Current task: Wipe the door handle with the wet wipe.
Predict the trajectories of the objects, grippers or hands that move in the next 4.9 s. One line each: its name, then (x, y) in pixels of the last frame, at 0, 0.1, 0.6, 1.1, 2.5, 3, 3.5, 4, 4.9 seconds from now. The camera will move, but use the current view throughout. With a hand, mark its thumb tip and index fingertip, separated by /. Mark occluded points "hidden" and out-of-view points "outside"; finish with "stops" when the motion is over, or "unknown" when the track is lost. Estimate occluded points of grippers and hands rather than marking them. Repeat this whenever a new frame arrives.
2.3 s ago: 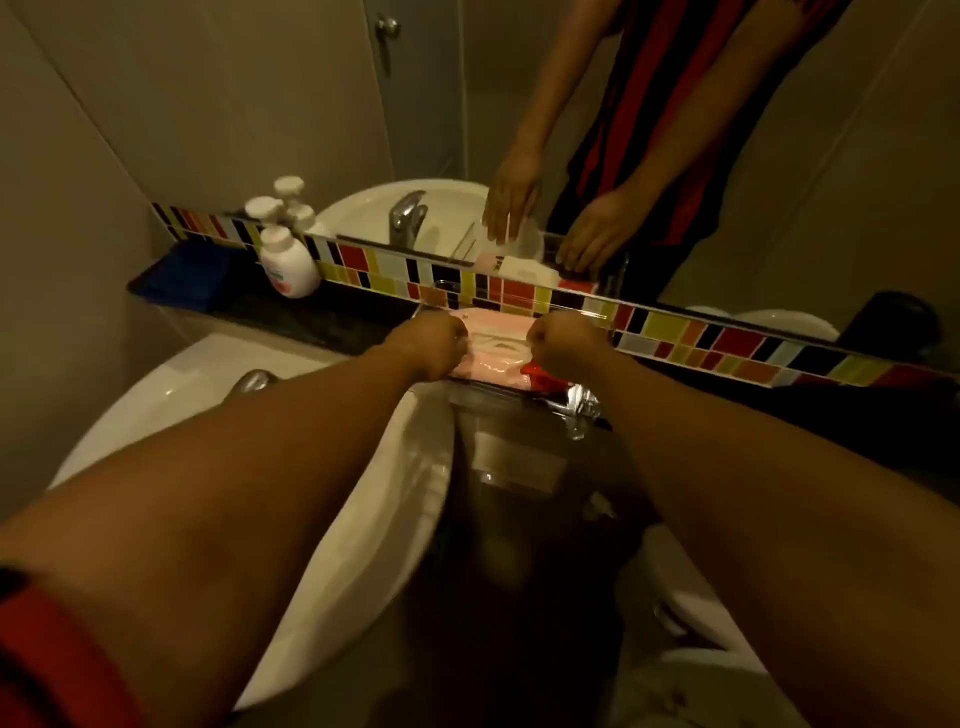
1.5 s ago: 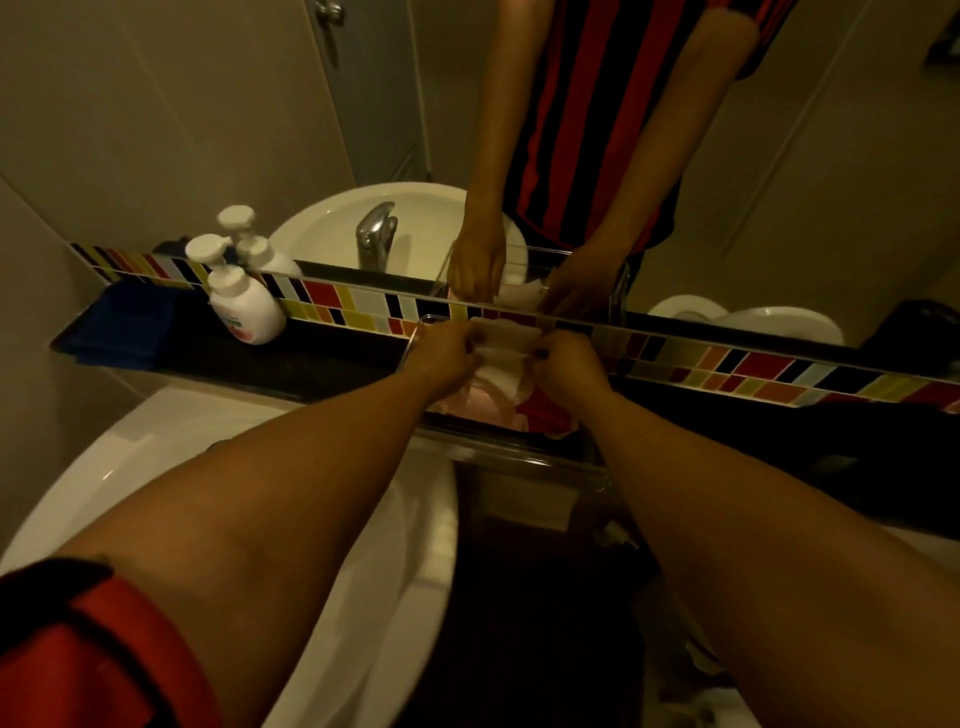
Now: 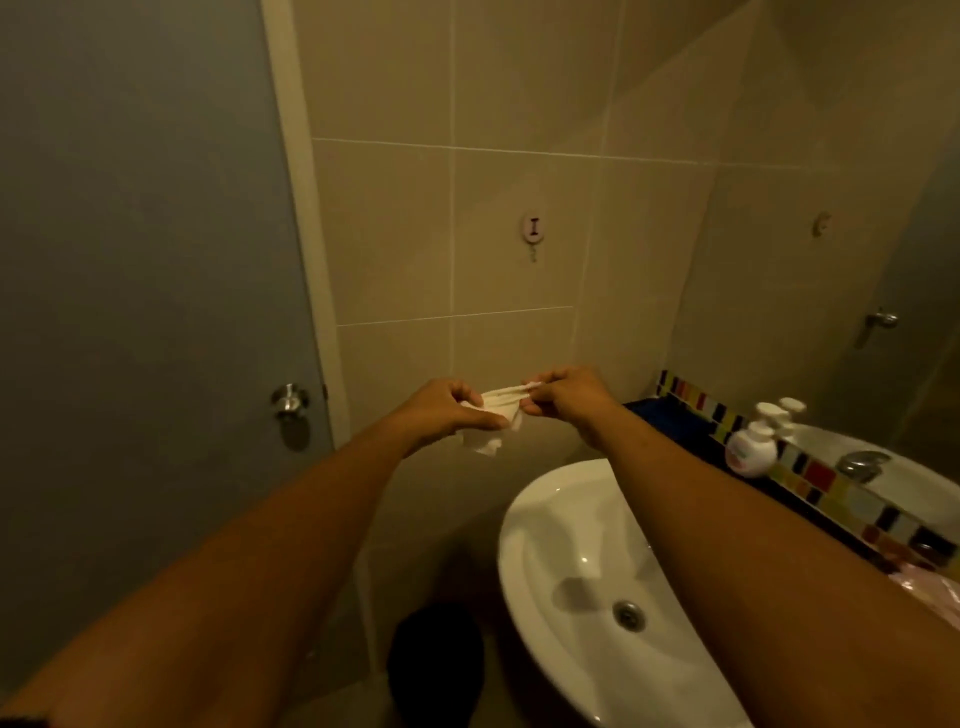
white wet wipe: (497, 414) (454, 417) (317, 419) (283, 384) (291, 408) (281, 408) (264, 412) (281, 394) (302, 394)
left hand: (500, 425)/(483, 413) (456, 458)/(437, 421) (288, 420)/(294, 419) (245, 377)/(257, 391) (263, 409)/(263, 408) (261, 408)/(272, 417) (241, 376)/(246, 354) (235, 383)/(266, 339) (243, 359)/(257, 327)
right hand: (532, 399)/(525, 389) (486, 405)/(481, 396) (357, 404)/(362, 403) (311, 391)/(302, 370) (301, 403)/(317, 404) (296, 400)/(296, 399) (276, 403)/(272, 396) (282, 396)/(286, 399) (294, 392)/(297, 398)

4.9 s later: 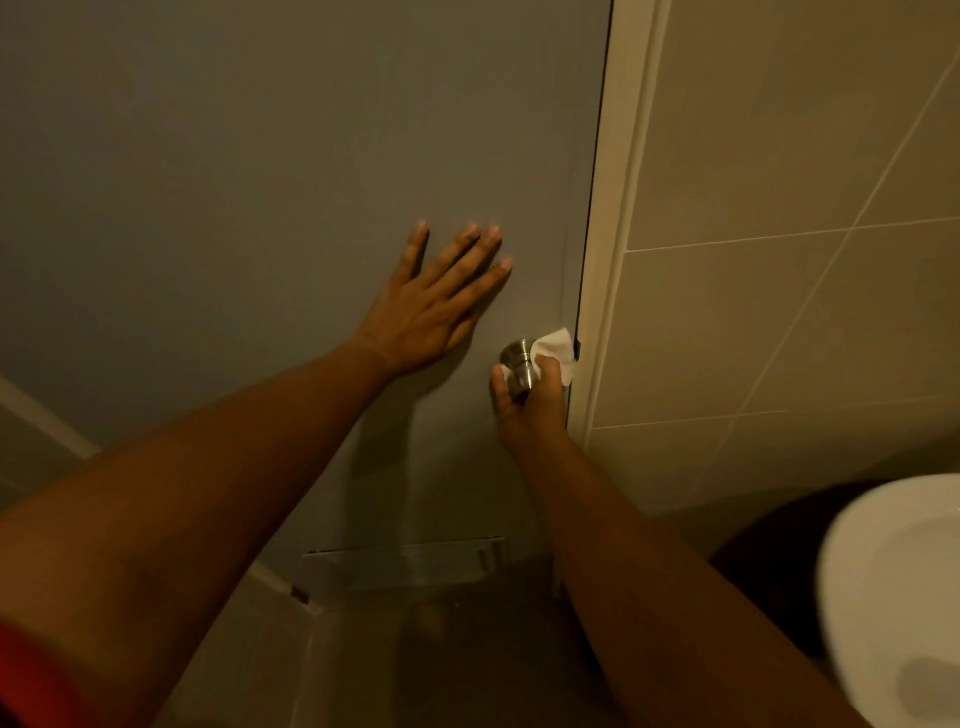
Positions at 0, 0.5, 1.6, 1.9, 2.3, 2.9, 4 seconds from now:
white wet wipe: (549, 356) (508, 368) (509, 371) (529, 380) (546, 371) (551, 366) (543, 372)
left hand: (478, 307)/(499, 254) (501, 320)/(514, 253) (492, 317)/(509, 259) (513, 353)/(518, 332) (558, 373)/(536, 352) (548, 360)/(528, 350) (554, 374)/(528, 354)
right hand: (540, 354)/(538, 356) (500, 382)/(508, 364) (497, 393)/(534, 348) (566, 399)/(572, 365) (613, 377)/(600, 327) (613, 289)/(563, 238) (621, 287)/(563, 234)

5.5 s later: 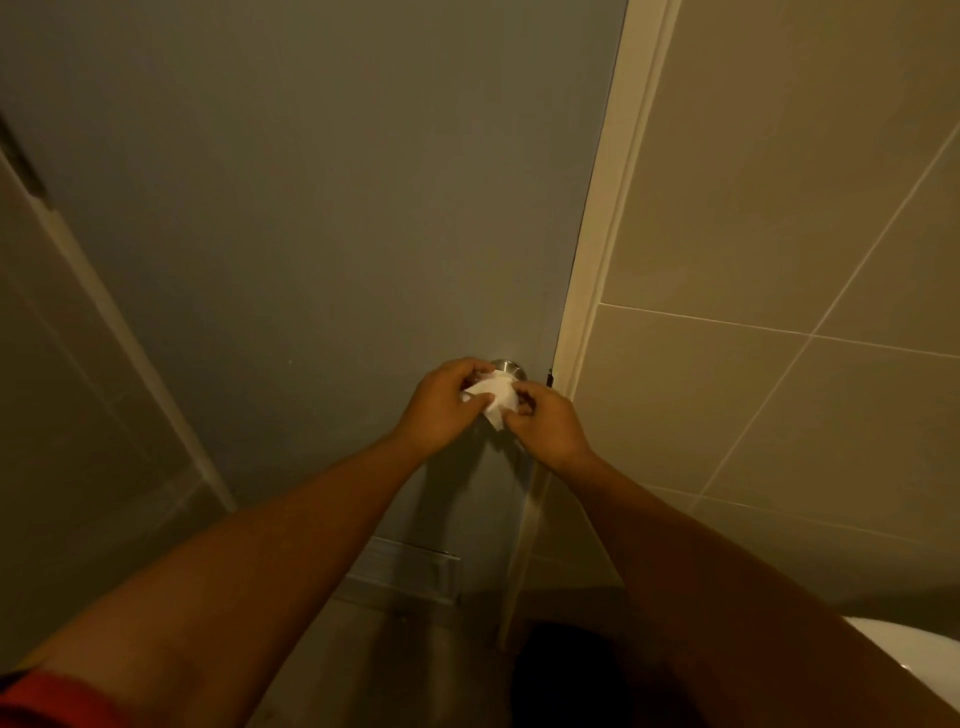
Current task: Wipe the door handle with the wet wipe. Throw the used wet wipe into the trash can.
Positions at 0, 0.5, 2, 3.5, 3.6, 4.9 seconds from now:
white wet wipe: (495, 396) (489, 404) (492, 412) (613, 545) (610, 557) (574, 695)
left hand: (487, 398)/(489, 375) (485, 408)/(492, 390) (472, 430)/(474, 424) (556, 559)/(552, 560) (562, 562)/(560, 559) (578, 627)/(570, 621)
right hand: (502, 412)/(509, 387) (489, 400)/(497, 372) (510, 434)/(506, 429) (644, 608)/(643, 610) (646, 619)/(641, 617) (604, 661)/(625, 663)

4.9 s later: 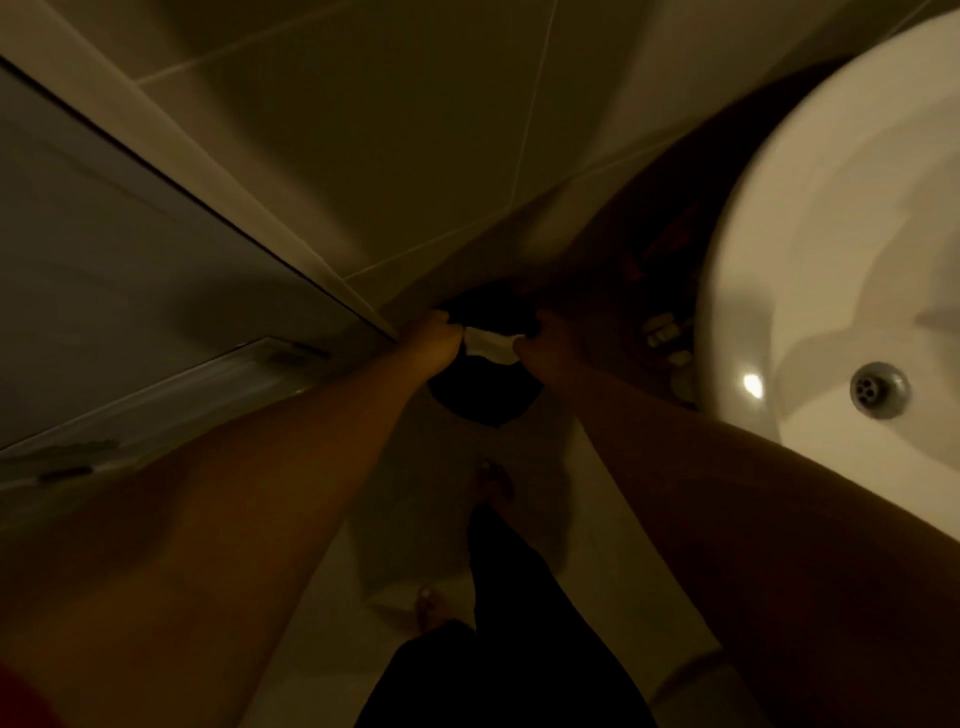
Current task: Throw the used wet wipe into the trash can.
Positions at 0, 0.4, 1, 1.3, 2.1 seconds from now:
white wet wipe: (492, 345) (482, 372) (482, 372) (482, 372) hidden
left hand: (458, 324)/(446, 317) (436, 313)/(426, 315) unknown
right hand: (506, 341)/(530, 318) (520, 357)/(534, 331) unknown

